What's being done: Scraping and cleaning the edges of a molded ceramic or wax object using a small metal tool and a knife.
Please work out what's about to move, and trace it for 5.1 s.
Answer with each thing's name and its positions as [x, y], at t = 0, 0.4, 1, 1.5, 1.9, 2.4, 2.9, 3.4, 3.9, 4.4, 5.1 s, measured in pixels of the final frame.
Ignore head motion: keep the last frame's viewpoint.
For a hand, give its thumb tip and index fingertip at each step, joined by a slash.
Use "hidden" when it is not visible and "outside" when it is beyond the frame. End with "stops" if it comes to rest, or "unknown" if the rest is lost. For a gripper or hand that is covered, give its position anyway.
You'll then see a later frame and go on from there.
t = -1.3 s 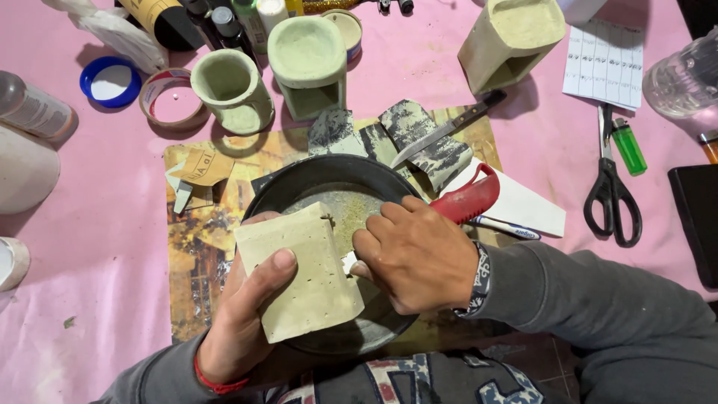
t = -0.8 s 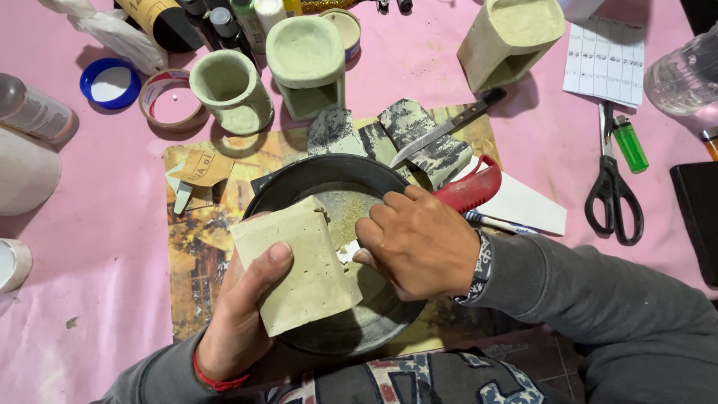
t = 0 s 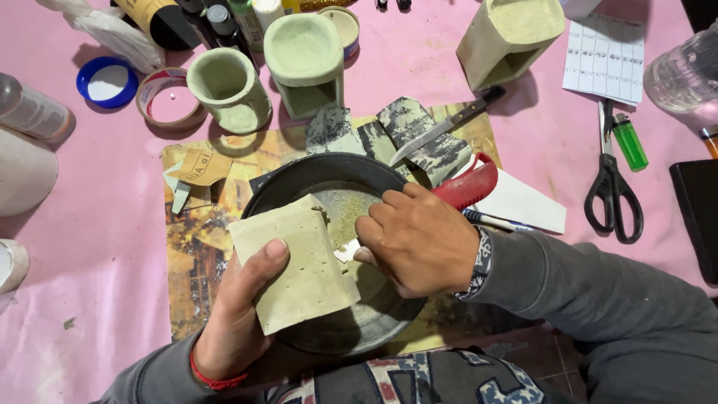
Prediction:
pale square molded block with pitted sides: [294, 265] [293, 266] [288, 264] [295, 272] [298, 270] [298, 272] [294, 272] [300, 275] [301, 273] [298, 274] [303, 283]
red-handled knife: [452, 195] [455, 205] [470, 188] [458, 189] [447, 197] [446, 200] [449, 200] [447, 206] [449, 199] [448, 198] [455, 200]
left hand: [276, 246]/[307, 223] [268, 246]/[310, 237] [261, 243]/[306, 234] [269, 248]/[312, 242] [275, 249]/[319, 241] [277, 251]/[321, 240] [272, 249]/[318, 236] [277, 253]/[320, 249] [282, 252]/[328, 241] [281, 252]/[317, 232] [286, 260]/[328, 244]
right hand: [362, 262]/[381, 240] [365, 272]/[381, 250] [371, 241]/[391, 224] [363, 257]/[381, 235] [360, 274]/[371, 246] [362, 278]/[376, 254] [358, 272]/[371, 249] [364, 273]/[375, 248] [363, 279]/[374, 254] [359, 275]/[374, 251] [360, 264]/[379, 244]

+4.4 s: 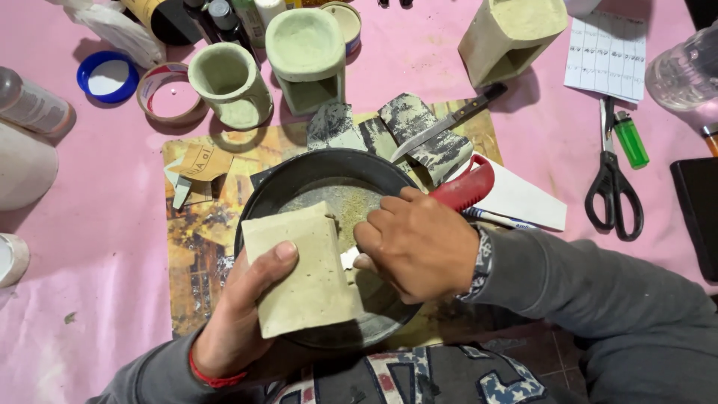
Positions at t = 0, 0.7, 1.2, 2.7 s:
left hand: [286, 248]/[321, 230] [291, 256]/[332, 241] [293, 254]/[333, 238] [287, 246]/[330, 231]
right hand: [362, 272]/[377, 249] [363, 261]/[382, 242] [373, 258]/[381, 240] [358, 270]/[374, 247]

